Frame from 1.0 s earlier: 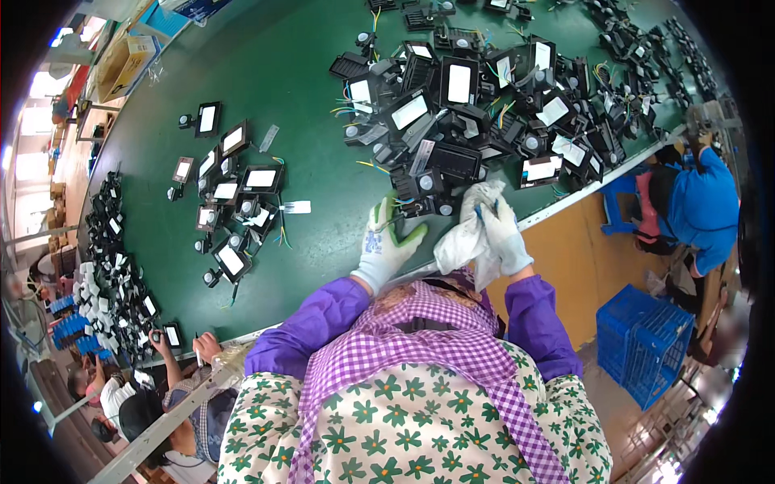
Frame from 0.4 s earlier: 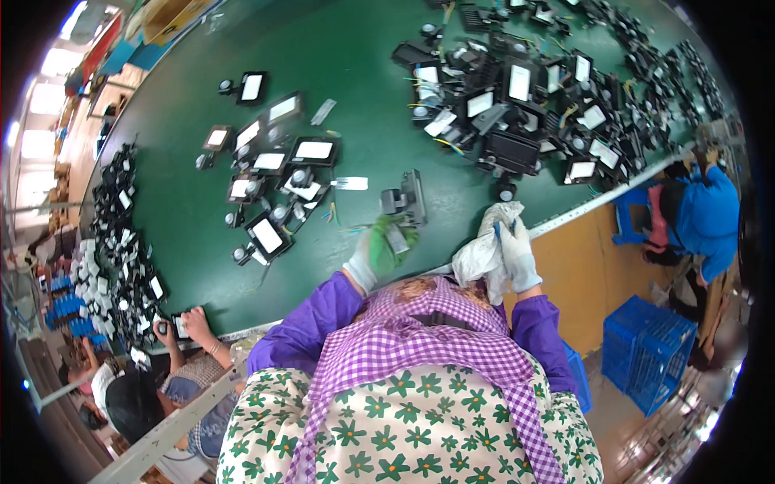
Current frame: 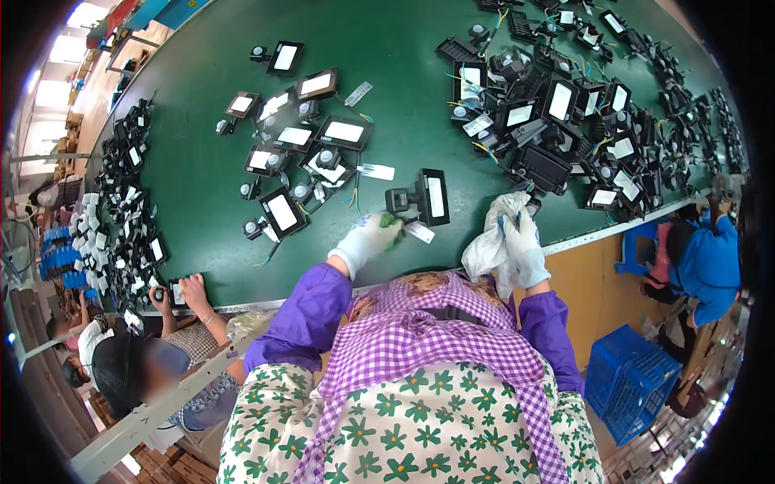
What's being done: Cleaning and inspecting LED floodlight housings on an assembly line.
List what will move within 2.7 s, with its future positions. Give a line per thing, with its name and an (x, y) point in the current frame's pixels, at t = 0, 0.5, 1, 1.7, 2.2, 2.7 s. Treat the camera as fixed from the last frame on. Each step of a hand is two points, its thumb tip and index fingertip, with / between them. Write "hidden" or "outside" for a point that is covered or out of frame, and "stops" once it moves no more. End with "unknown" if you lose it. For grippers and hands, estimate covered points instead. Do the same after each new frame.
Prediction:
black LED floodlight with sensor: (424, 198) (445, 200) (435, 202) (441, 202) (434, 201) (432, 199)
white cleaning rag: (493, 244) (520, 229) (450, 227) (474, 223) (481, 238) (481, 238)
left hand: (400, 230)/(390, 229) (437, 215)/(432, 194) (391, 208)/(383, 181) (426, 218)/(415, 191) (418, 225)/(417, 209) (418, 220)/(417, 203)
right hand: (503, 220)/(509, 208) (527, 215)/(535, 201) (454, 207)/(464, 199) (483, 206)/(491, 192) (503, 223)/(506, 215) (508, 223)/(516, 213)

